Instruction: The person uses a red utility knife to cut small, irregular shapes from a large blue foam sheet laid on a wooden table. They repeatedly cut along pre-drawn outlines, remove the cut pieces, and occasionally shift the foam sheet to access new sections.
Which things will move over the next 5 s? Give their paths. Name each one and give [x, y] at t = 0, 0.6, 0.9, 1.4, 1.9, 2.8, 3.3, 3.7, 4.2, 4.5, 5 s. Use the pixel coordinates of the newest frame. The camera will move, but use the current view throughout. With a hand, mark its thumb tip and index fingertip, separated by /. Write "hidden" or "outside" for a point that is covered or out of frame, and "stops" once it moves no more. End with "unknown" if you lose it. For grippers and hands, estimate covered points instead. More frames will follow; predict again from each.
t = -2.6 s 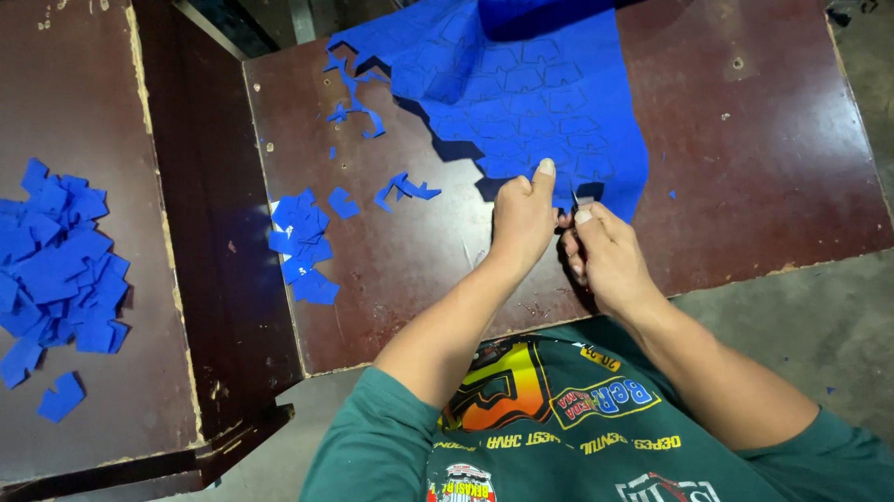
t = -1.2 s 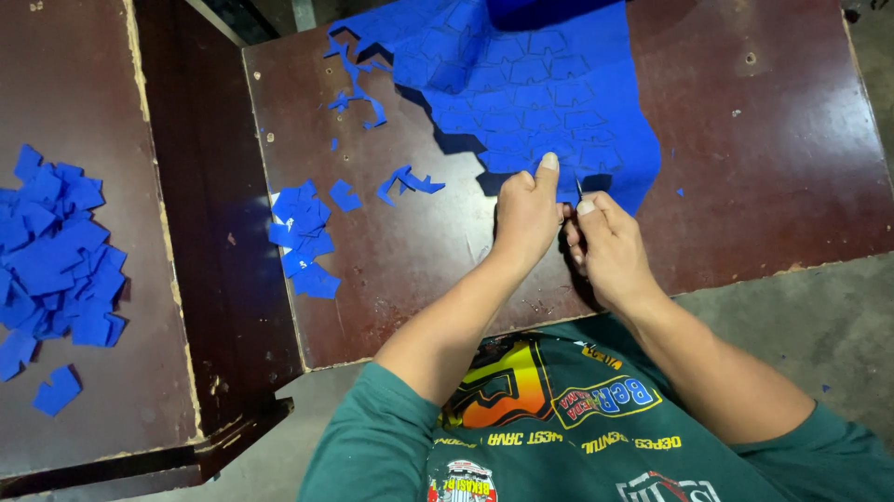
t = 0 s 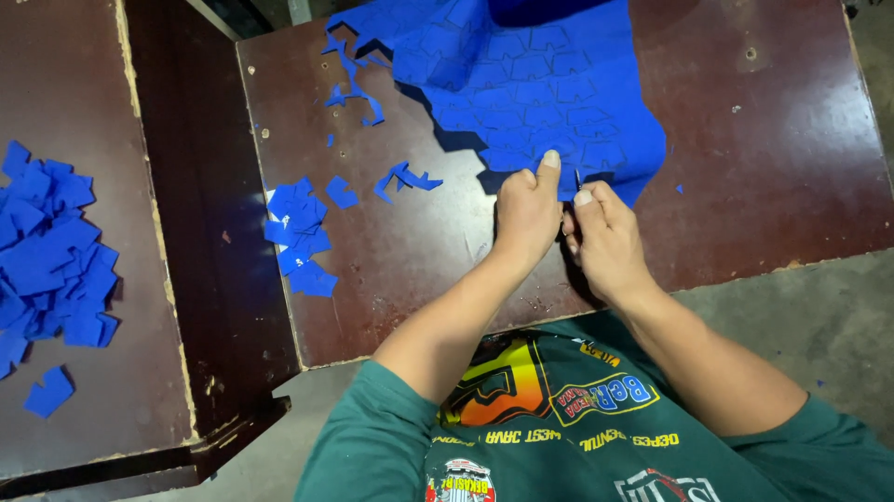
large blue foam sheet: [528, 77] [528, 77] [531, 79] [530, 77] [532, 78] [628, 92] [613, 118] [603, 127] stops
red-handled snips: [581, 215] [581, 213] [583, 211] [583, 213] [582, 211] [580, 159] [529, 250] [522, 265] [509, 260] stops
left hand: [557, 156]/[557, 210] [556, 156]/[557, 210] [558, 157]/[558, 211] [555, 157]/[559, 215] [559, 159]/[559, 216] [518, 209]/[515, 204] [477, 218]/[479, 204] [465, 208]/[470, 203] [461, 200]/[462, 202] [463, 196]/[463, 198] [466, 197]/[464, 195]
right hand: [581, 196]/[563, 213] [582, 195]/[564, 211] [583, 189]/[566, 209] [581, 189]/[565, 212] [578, 191]/[562, 211] [569, 158]/[559, 156] [519, 226]/[498, 230] [502, 239]/[488, 247] [494, 233]/[478, 250] stops

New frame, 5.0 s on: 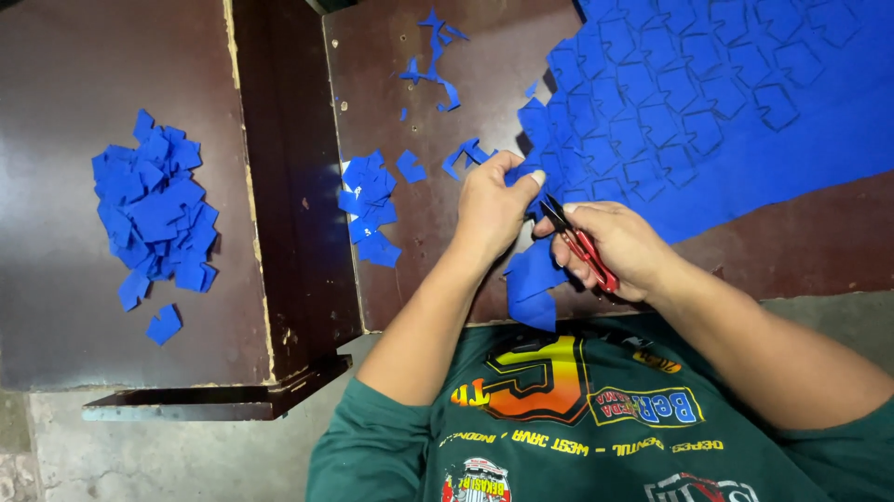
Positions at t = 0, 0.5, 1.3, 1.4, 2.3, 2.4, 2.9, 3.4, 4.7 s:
large blue foam sheet: [698, 106] [692, 102] [669, 103] [667, 103] [666, 103] [664, 103] [662, 104] stops
red-handled snips: [577, 241] [570, 238] [555, 234] [553, 235] [550, 229] [550, 230] [550, 224] [548, 221] [546, 210]
left hand: [538, 178]/[535, 176] [531, 177]/[533, 180] [522, 188]/[521, 181] [525, 188]/[522, 181] [521, 183]/[520, 175] [518, 181]/[517, 173] [524, 185]/[523, 173] [523, 185]/[524, 175] [516, 184]/[526, 195]
right hand: [564, 213]/[544, 231] [561, 206]/[541, 222] [550, 209]/[533, 227] [549, 208]/[532, 225] [547, 205]/[529, 222] [546, 204]/[529, 224] [543, 199]/[528, 219] [543, 198]/[528, 216] [541, 189]/[534, 221]

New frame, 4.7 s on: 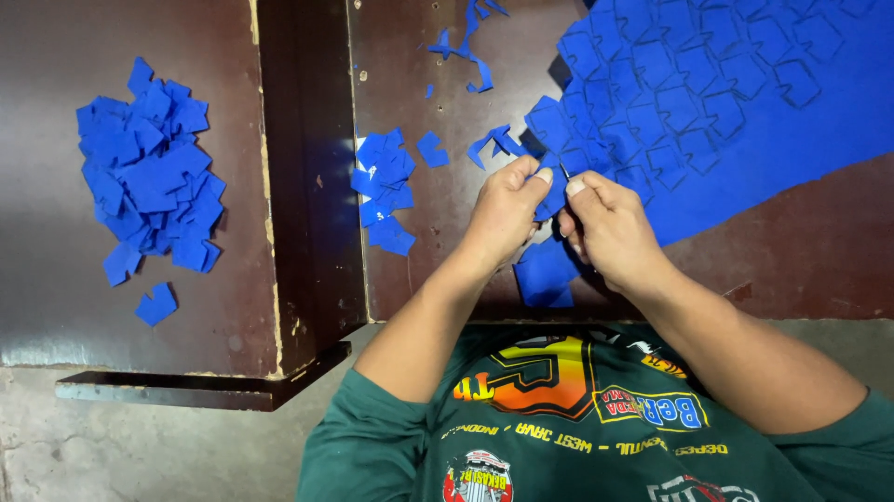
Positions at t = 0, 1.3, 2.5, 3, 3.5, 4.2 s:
large blue foam sheet: [707, 103] [708, 100] [804, 131] [815, 117] [804, 115] [773, 99]
red-handled snips: [576, 209] [579, 224] hidden [690, 81] [635, 75] [632, 107]
left hand: [543, 178]/[552, 191] [539, 184]/[549, 196] [565, 137]/[558, 140] [565, 118]/[559, 109] [567, 115]/[559, 100] [543, 93]/[546, 85]
right hand: [572, 186]/[562, 220] [576, 193]/[561, 220] [662, 145]/[685, 149] [666, 80]/[654, 75] [620, 59]/[600, 50] [621, 64]/[592, 62]

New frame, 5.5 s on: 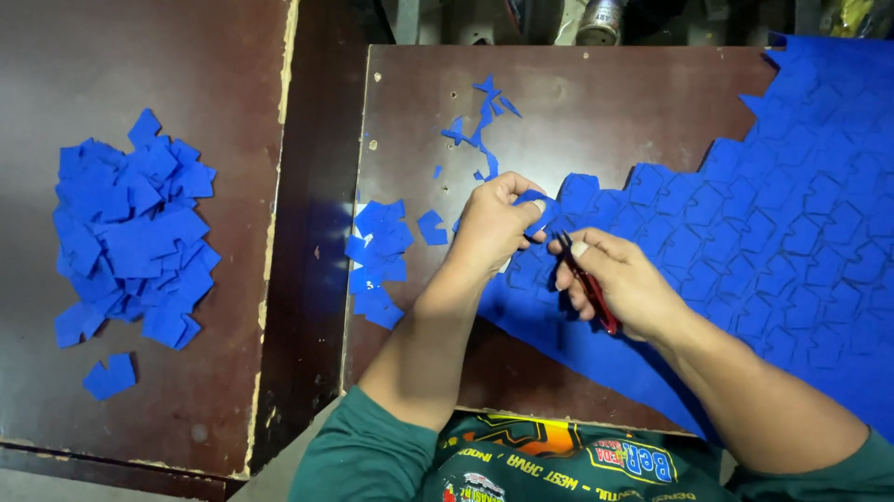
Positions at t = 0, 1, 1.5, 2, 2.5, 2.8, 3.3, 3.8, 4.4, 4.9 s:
red-handled snips: [587, 283] [590, 269] [583, 264] [577, 250] [578, 250] [577, 248] [576, 248] [575, 241] [574, 240] [609, 227]
left hand: [539, 207]/[545, 199] [539, 212]/[549, 202] [543, 209]/[551, 198] [547, 217]/[554, 202] [549, 217]/[554, 201] [549, 217]/[554, 200] [541, 209]/[542, 211] [545, 215]/[549, 215] [540, 219]/[548, 210] [561, 248]/[570, 182]
right hand: [573, 248]/[549, 250] [579, 239]/[555, 236] [571, 232]/[555, 248] [567, 234]/[551, 245] [568, 233]/[552, 244] [569, 233]/[554, 242] [573, 233]/[555, 240] [569, 229]/[553, 238] [573, 222]/[556, 226] [584, 212]/[590, 191]

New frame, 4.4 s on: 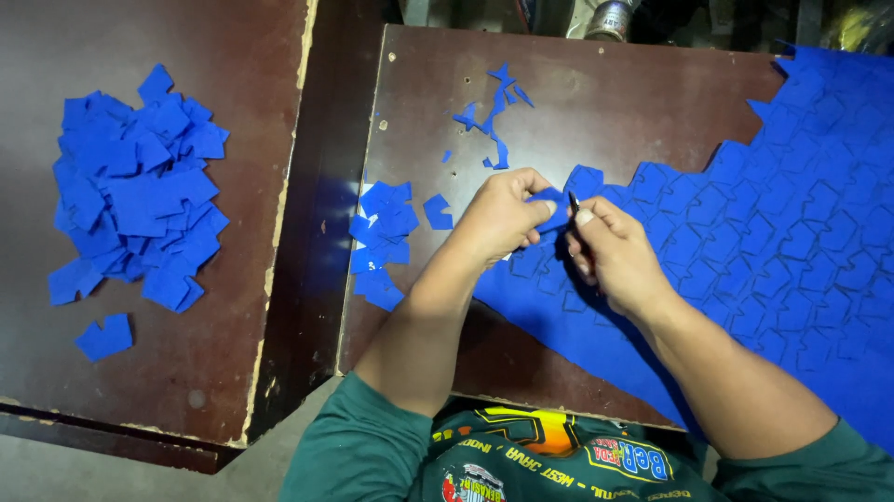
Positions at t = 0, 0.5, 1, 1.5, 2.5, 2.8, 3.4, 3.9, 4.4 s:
red-handled snips: [580, 231] [615, 220] [642, 207] [595, 232] [590, 226] stops
left hand: [548, 208]/[556, 201] [567, 238]/[580, 174] [593, 218]/[584, 215] [550, 178]/[553, 175] [563, 174]/[567, 182] [563, 173]/[567, 183] [565, 172]/[569, 182] [569, 179]/[572, 187] [570, 183]/[571, 190]
right hand: [580, 214]/[563, 217] [592, 205]/[599, 185] [615, 191]/[634, 176] [595, 214]/[572, 193] [593, 211]/[572, 215] stops

